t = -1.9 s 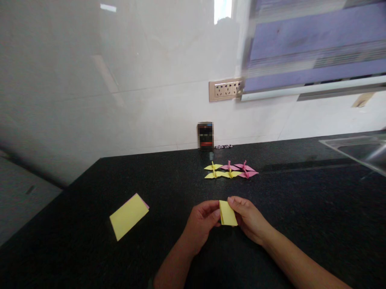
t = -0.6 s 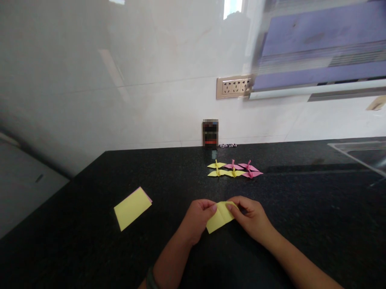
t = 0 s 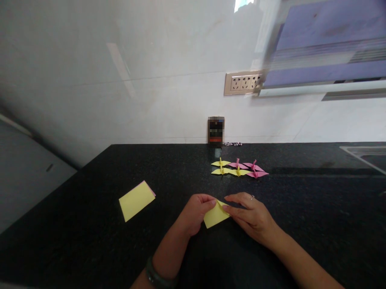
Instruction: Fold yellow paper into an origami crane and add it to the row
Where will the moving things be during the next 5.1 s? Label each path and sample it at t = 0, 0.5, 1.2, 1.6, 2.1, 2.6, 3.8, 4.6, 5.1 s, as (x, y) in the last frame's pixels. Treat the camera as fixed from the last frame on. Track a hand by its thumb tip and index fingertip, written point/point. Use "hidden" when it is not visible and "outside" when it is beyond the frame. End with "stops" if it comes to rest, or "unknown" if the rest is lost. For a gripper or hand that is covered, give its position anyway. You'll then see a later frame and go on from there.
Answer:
folded yellow origami paper: (216, 214) (214, 213) (215, 213) (215, 214) (216, 216) (219, 219) (218, 220) stops
left hand: (218, 202)/(221, 205) (217, 202)/(220, 203) (218, 201)/(220, 203) (218, 201)/(221, 203) (221, 201)/(219, 205) (224, 205)/(223, 209) (218, 196)/(223, 210) stops
right hand: (234, 213)/(223, 207) (230, 219)/(218, 210) (230, 219)/(219, 210) (230, 219)/(219, 213) (228, 218)/(219, 216) (225, 212)/(224, 211) (226, 213)/(226, 219) stops

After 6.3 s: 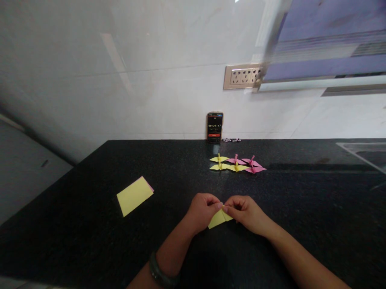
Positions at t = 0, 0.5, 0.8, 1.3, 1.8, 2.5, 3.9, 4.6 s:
folded yellow origami paper: (219, 218) (215, 210) (218, 205) (233, 193) (228, 198) (219, 206) (216, 209) (220, 214)
left hand: (222, 205)/(223, 209) (217, 197)/(216, 202) (216, 192)/(216, 197) (216, 188)/(214, 184) (223, 194)/(229, 199) (219, 195)/(224, 199) (219, 193)/(220, 202) (225, 201)/(225, 207)
right hand: (224, 207)/(226, 215) (235, 206)/(236, 213) (234, 196)/(232, 201) (238, 198)/(232, 195) (237, 193)/(237, 179) (234, 204)/(222, 200) (229, 211)/(218, 205) (226, 205)/(227, 211)

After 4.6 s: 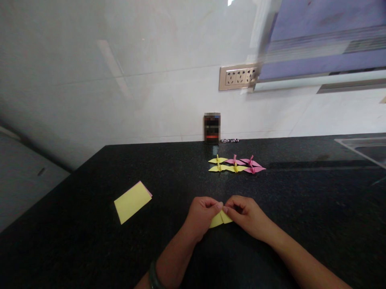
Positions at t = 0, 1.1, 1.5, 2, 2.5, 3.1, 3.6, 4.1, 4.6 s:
folded yellow origami paper: (220, 218) (223, 209) (223, 210) (229, 213) (232, 215) (234, 191) (228, 201) (227, 202) (228, 205)
left hand: (224, 205)/(225, 211) (221, 197)/(223, 201) (220, 200)/(219, 205) (226, 205)/(227, 213) (228, 208)/(229, 216) (225, 200)/(231, 211) (226, 200)/(229, 198) (219, 195)/(221, 200) (220, 197)/(223, 200)
right hand: (226, 209)/(227, 215) (225, 211)/(225, 211) (224, 205)/(224, 210) (230, 202)/(226, 200) (231, 201)/(232, 207) (246, 194)/(242, 192) (236, 199)/(233, 194) (234, 201)/(228, 200) (232, 207)/(227, 205)

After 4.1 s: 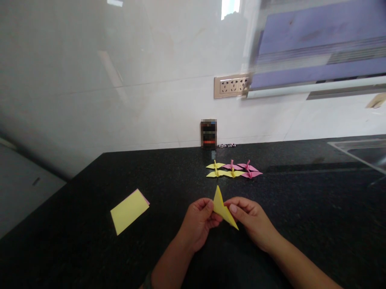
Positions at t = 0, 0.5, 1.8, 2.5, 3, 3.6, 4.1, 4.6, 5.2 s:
folded yellow origami paper: (223, 209) (223, 211) (229, 219) (231, 219) (235, 216) (227, 206) (231, 211) (225, 203) (225, 207)
left hand: (214, 201)/(217, 206) (216, 203)/(219, 206) (220, 206)/(224, 215) (222, 208)/(222, 216) (230, 217)/(228, 224) (229, 214)/(231, 217) (234, 220)/(234, 227) (228, 214)/(227, 222) (226, 216)/(222, 221)
right hand: (229, 207)/(224, 207) (227, 214)/(223, 211) (230, 218)/(224, 217) (228, 217)/(226, 209) (232, 203)/(231, 196) (227, 210)/(226, 212) (235, 197)/(232, 201) (228, 204)/(229, 216) (228, 209)/(228, 218)

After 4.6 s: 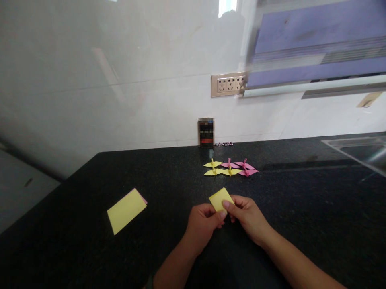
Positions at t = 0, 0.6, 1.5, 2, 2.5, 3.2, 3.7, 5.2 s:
folded yellow origami paper: (221, 201) (221, 204) (221, 199) (221, 199) (234, 210) (220, 202) (218, 201) (222, 202)
left hand: (225, 211)/(224, 219) (222, 213)/(218, 219) (224, 212)/(224, 222) (224, 212)/(224, 223) (231, 223)/(228, 234) (214, 197)/(216, 207) (226, 209)/(224, 205) (219, 203)/(222, 201)
right hand: (225, 201)/(226, 213) (224, 206)/(225, 215) (222, 210)/(221, 210) (240, 187)/(236, 190) (232, 200)/(232, 204) (228, 199)/(227, 204) (228, 199)/(228, 203) (228, 206)/(227, 203)

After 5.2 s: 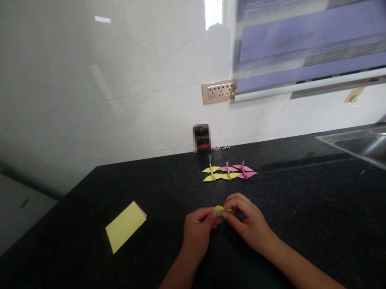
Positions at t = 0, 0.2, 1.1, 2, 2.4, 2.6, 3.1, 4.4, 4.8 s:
folded yellow origami paper: (220, 210) (220, 210) (216, 210) (221, 211) (221, 213) (222, 214) (222, 213) (221, 221) (221, 221)
left hand: (217, 211)/(221, 209) (216, 210)/(219, 207) (209, 206)/(215, 210) (213, 208)/(219, 211) (214, 210)/(220, 211) (216, 212)/(222, 213) (219, 215)/(224, 216) stops
right hand: (227, 214)/(225, 211) (227, 213)/(227, 212) (229, 211)/(225, 211) (233, 210)/(227, 209) (230, 214)/(227, 214) (231, 213)/(228, 217) (228, 217)/(221, 213) (226, 219)/(223, 224) (225, 218)/(222, 224)

